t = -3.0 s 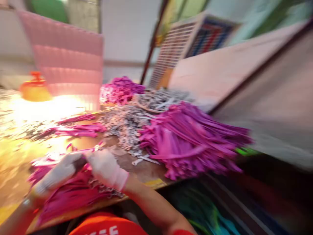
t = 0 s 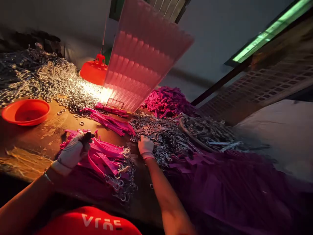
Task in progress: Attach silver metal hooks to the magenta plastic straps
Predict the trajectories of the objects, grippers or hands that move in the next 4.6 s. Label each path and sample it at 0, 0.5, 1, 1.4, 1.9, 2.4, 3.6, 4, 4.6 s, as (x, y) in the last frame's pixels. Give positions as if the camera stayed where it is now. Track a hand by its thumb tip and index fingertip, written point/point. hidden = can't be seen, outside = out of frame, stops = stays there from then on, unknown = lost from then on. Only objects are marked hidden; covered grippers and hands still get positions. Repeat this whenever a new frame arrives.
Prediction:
silver metal hook: hidden (128, 153) (125, 150) (122, 148) (118, 144) hidden hidden (85, 195) (100, 189)
magenta plastic strap: hidden hidden hidden hidden hidden hidden hidden (87, 186) (95, 183)
right hand: (140, 142)/(142, 140) (131, 150)/(128, 147) (104, 170)/(100, 162) (117, 165)/(111, 154) (120, 145)/(121, 154) (142, 150)/(134, 155) (81, 188)/(84, 198) (83, 200)/(84, 213) (103, 192)/(97, 183)

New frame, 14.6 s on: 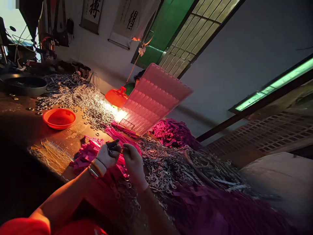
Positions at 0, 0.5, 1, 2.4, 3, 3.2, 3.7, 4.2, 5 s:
silver metal hook: (122, 148) (121, 150) (116, 157) hidden (131, 144) (129, 165) (123, 159) (125, 164) (127, 170)
magenta plastic strap: hidden hidden hidden hidden (124, 138) (122, 148) (119, 182) (110, 179) (100, 172)
left hand: (116, 144)/(116, 141) (120, 152)/(122, 148) unknown
right hand: (125, 150)/(123, 145) (123, 150)/(121, 150) (119, 159)/(116, 159) (129, 147)/(128, 149) (132, 144)/(134, 151) (130, 166)/(132, 175) (126, 160)/(121, 156) (125, 169)/(123, 167) (127, 170)/(130, 169)

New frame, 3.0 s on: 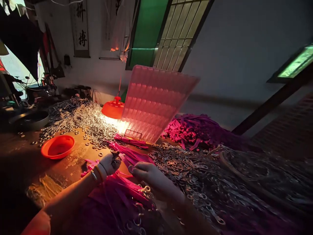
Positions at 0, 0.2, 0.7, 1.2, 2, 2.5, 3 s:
silver metal hook: (131, 169) (131, 205) (121, 197) (126, 202) (133, 210) hidden hidden
magenta plastic strap: (125, 161) (122, 177) outside (107, 233) (94, 220) hidden hidden
silver metal hook: hidden hidden hidden hidden hidden (192, 193) (145, 203)
left hand: (120, 154)/(118, 155) (112, 153)/(113, 151) (116, 197)/(119, 193) (124, 223)/(123, 226) unknown
right hand: (133, 170)/(137, 179) (132, 207)/(137, 222) (125, 199)/(118, 193) (128, 211)/(127, 206) (132, 211)/(138, 207) (193, 198)/(197, 198) (151, 197)/(145, 188)

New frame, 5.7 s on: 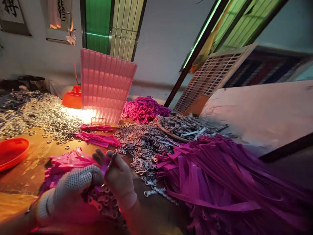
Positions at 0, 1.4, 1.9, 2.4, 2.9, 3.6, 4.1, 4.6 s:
magenta plastic strap: hidden (89, 202) (88, 212) (92, 162) hidden hidden hidden hidden
silver metal hook: hidden hidden hidden hidden (115, 157) (92, 173) (95, 162) (96, 153)

